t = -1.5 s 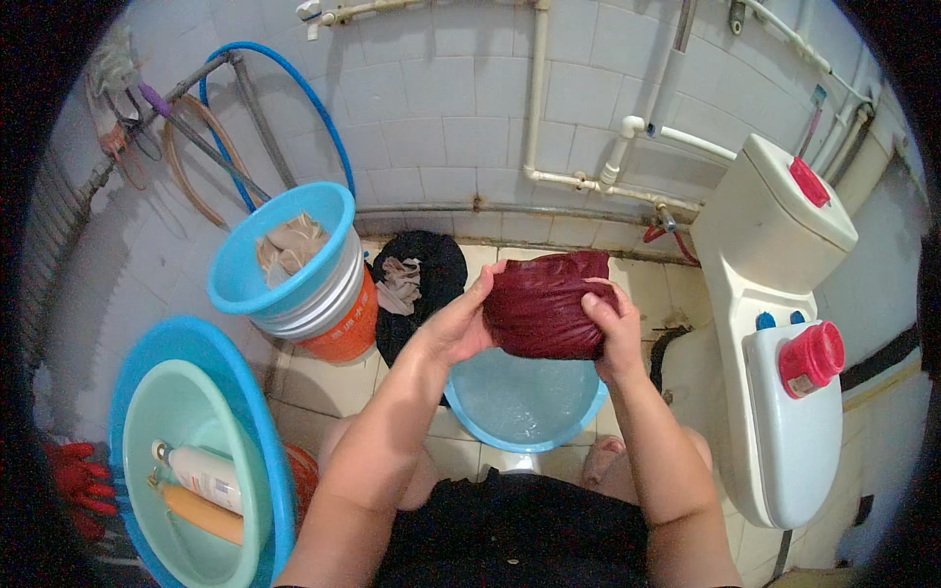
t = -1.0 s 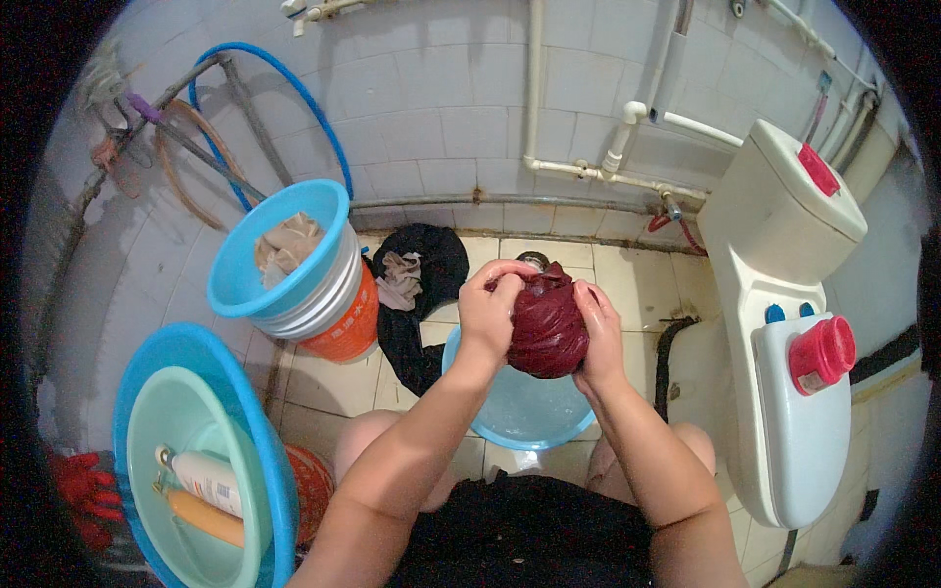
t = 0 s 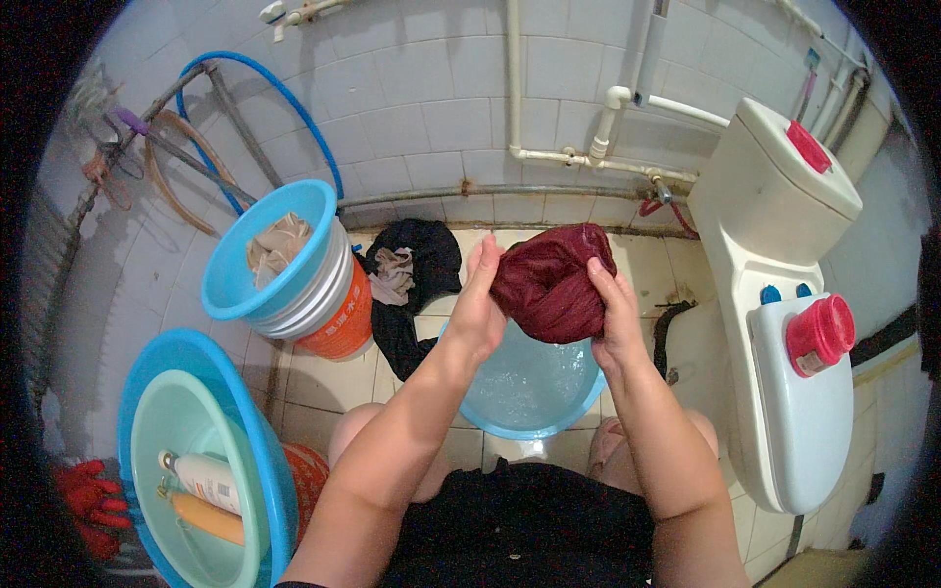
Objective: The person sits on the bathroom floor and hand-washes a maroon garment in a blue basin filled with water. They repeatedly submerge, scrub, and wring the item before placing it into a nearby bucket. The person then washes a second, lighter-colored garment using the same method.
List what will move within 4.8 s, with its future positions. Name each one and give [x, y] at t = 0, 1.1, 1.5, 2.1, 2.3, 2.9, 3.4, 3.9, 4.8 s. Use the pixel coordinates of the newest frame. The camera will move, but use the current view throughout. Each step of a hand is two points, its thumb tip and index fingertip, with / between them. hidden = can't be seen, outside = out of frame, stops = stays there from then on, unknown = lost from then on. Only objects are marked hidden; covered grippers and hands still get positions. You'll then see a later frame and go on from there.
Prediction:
maroon garment: [553, 284] [545, 321] [546, 298] [540, 312] [543, 320] [519, 308] [541, 293] [484, 266] [515, 315]
left hand: [484, 242]/[520, 239] [537, 293]/[529, 278] [502, 255]/[515, 240] [518, 277]/[521, 273] [522, 283]/[521, 283] [468, 267]/[474, 239] [488, 277]/[498, 266] [360, 243]/[388, 222] [486, 279]/[495, 278]
right hand: [592, 263]/[578, 254] [562, 282]/[542, 286] [594, 263]/[553, 271] [521, 328]/[552, 291] [555, 287]/[557, 291] [556, 276]/[559, 269] [583, 261]/[584, 238] [625, 258]/[625, 247] [505, 319]/[498, 296]

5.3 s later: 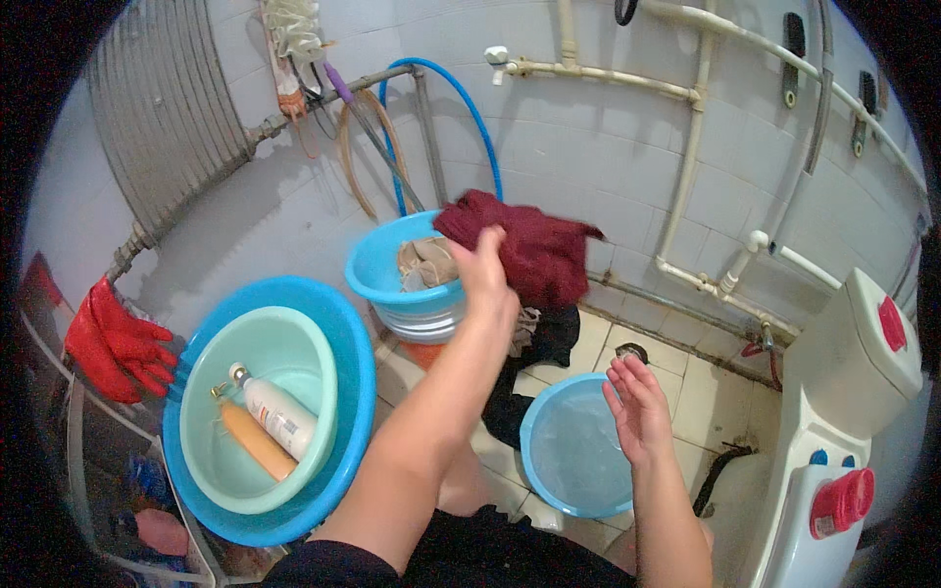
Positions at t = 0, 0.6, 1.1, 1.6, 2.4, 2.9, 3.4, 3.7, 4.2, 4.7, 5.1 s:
maroon garment: [529, 250] [418, 256] stops
beige underwear: [523, 329] [523, 329] [523, 329] [522, 311] [583, 479] [581, 470] [571, 449] [578, 438] [630, 406] [598, 403] [609, 434]
left hand: [494, 228]/[463, 214] [518, 292]/[522, 291] [504, 368]/[506, 362] [533, 341]/[533, 341] [597, 476]/[592, 477] [564, 497]/[582, 478] [564, 471]/[569, 454] [583, 424]/[584, 428] [613, 354]/[633, 366] [599, 369]/[620, 394] [609, 406]/[631, 413]
right hand: [627, 375]/[626, 358] [632, 388]/[631, 378] [634, 394]/[632, 389] [636, 389]/[633, 386] [697, 397]/[694, 390] [693, 405]/[689, 399] [674, 410]/[671, 405] [661, 413]/[658, 409] [655, 406]/[628, 407] [569, 412]/[581, 411] [623, 401]/[625, 416]

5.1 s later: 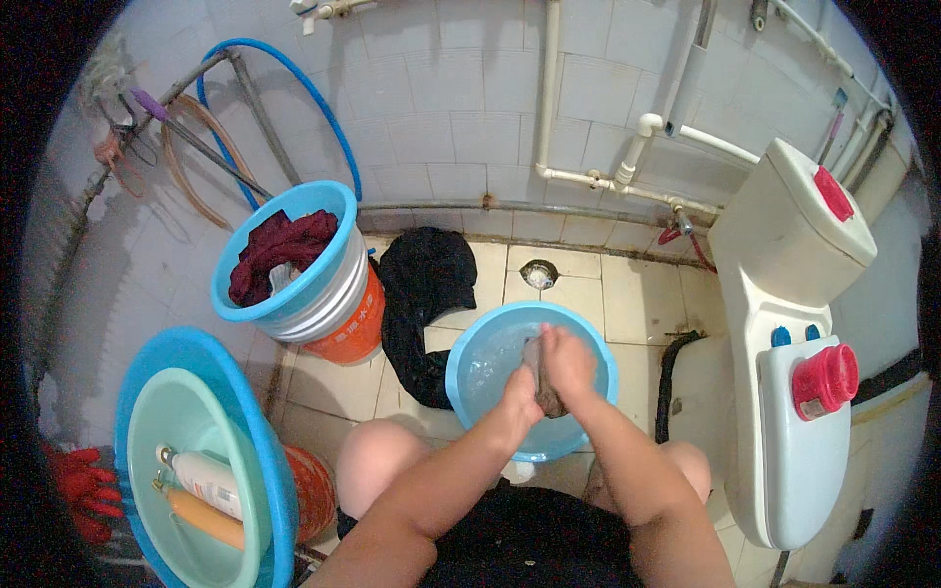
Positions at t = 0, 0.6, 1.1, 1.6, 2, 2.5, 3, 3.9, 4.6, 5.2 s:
beige underwear: [541, 378] [536, 381] [523, 372] [560, 347] [534, 325] [566, 350] [551, 333] [545, 345] [521, 350] [542, 339]
left hand: [534, 340]/[560, 341] [500, 376]/[490, 368] [504, 350]/[522, 362] [548, 303]/[579, 321] [524, 298]/[545, 305] [545, 321]/[558, 334] [516, 296]/[528, 299] [488, 286]/[489, 293] [459, 264]/[475, 266] [483, 283]/[478, 288]
right hand: [547, 331]/[555, 345] [541, 401]/[558, 362] [523, 378]/[517, 364] [581, 310]/[583, 307] [515, 357]/[531, 321] [575, 295]/[558, 309] [579, 341]/[575, 315] [610, 311]/[598, 315] [580, 335]/[578, 335] [610, 301]/[597, 301]

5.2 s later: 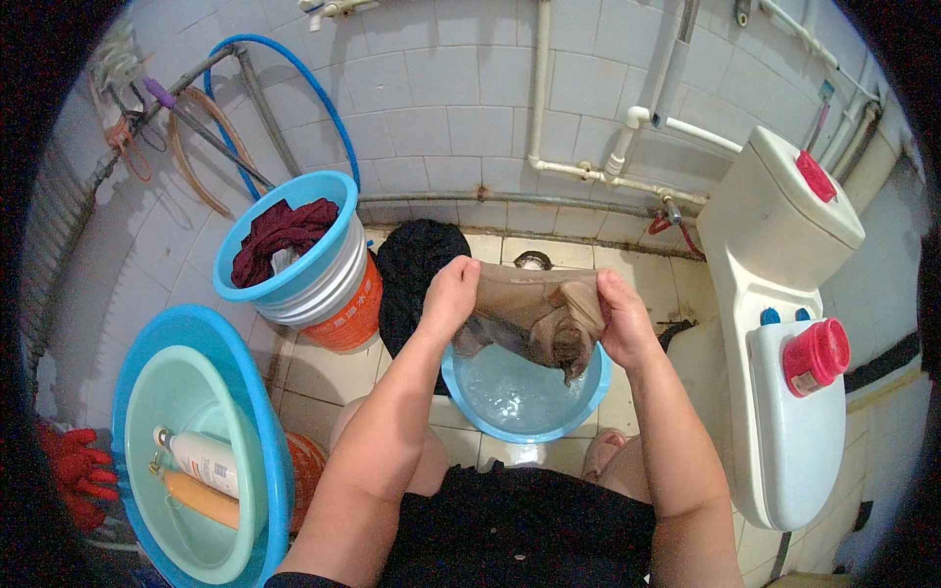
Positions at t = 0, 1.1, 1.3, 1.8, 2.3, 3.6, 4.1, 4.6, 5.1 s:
beige underwear: [535, 316] [539, 341] [516, 351] [519, 348] [538, 347] [568, 361] [556, 345] [561, 343] [547, 351]
left hand: [477, 263]/[472, 270] [539, 317]/[539, 308] [535, 302]/[530, 305] [517, 299]/[522, 310] [531, 299]/[546, 298] [561, 295]/[572, 303] [548, 284]/[565, 289] [552, 281]/[571, 284] [533, 278]/[568, 282]
right hand: [599, 276]/[587, 277] [565, 308]/[560, 289] [540, 342]/[544, 306] [554, 311]/[546, 314] [563, 296]/[555, 304] [832, 342]/[832, 335] [814, 351]/[807, 346] [826, 319]/[825, 315] [538, 331]/[547, 296]

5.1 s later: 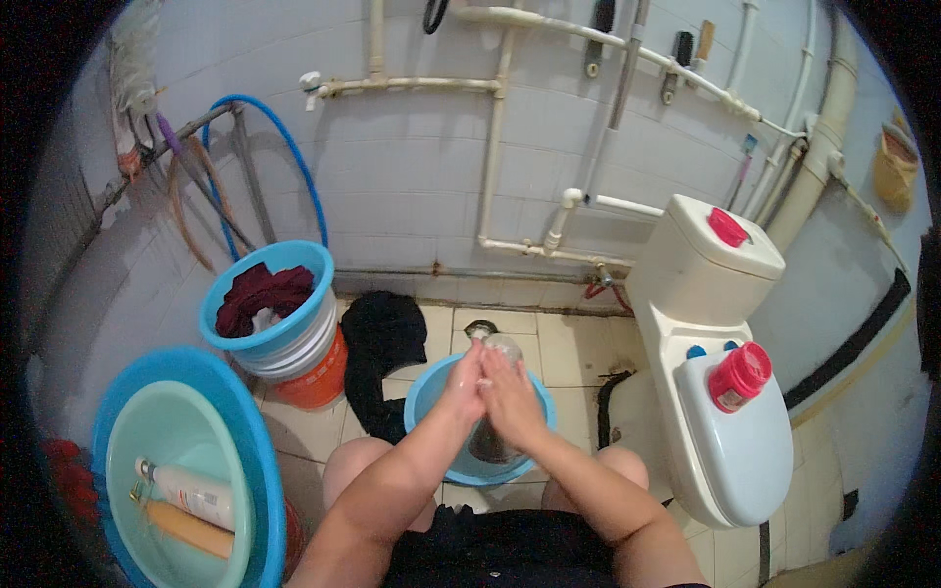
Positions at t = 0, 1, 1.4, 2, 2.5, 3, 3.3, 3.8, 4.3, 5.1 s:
beige underwear: [496, 397] [489, 428] [509, 413] [477, 373] [506, 431] [482, 408] [481, 394] [498, 402] [488, 392] [502, 389]
left hand: [481, 339]/[509, 341] [474, 345]/[489, 363] [487, 353]/[517, 361] [478, 337]/[490, 338] [491, 360]/[504, 355] [482, 360]/[489, 349] [471, 345]/[480, 336] [495, 355]/[509, 349] [463, 347]/[471, 336] [482, 348]/[495, 340]
right hand: [487, 380]/[493, 353] [475, 373]/[483, 378] [504, 348]/[510, 356] [476, 373]/[480, 361] [497, 356]/[491, 331] [483, 366]/[485, 336] [481, 370]/[489, 336] [505, 342]/[502, 320] [493, 368]/[503, 358] [480, 371]/[487, 343]

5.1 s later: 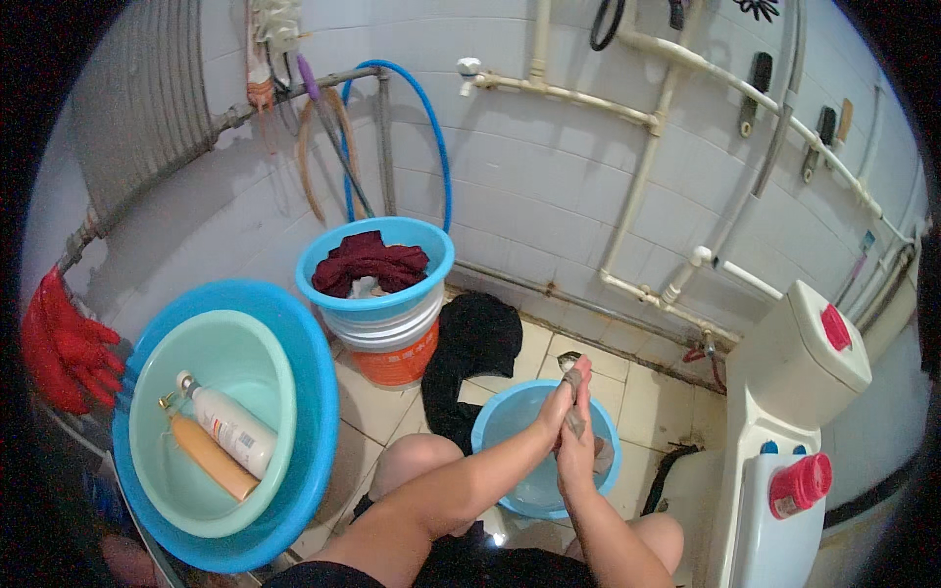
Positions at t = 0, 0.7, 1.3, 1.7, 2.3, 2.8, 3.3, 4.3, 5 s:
beige underwear: [585, 431] [581, 432] [556, 473] [581, 447] [567, 463] [572, 451] [574, 461] stops
left hand: [581, 384]/[594, 379] [567, 396]/[579, 380] [580, 390]/[587, 378] [564, 384]/[577, 375] [573, 390]/[586, 382] [574, 403]/[590, 397] [569, 391]/[579, 387] [561, 385]/[574, 378] [570, 391]/[577, 386]
right hand: [572, 407]/[588, 381] [573, 399]/[582, 386] [586, 397]/[598, 378] [567, 400]/[582, 374] [576, 395]/[591, 375] [589, 392]/[598, 378] [572, 401]/[590, 379] [564, 402]/[579, 380] [563, 407]/[580, 380]

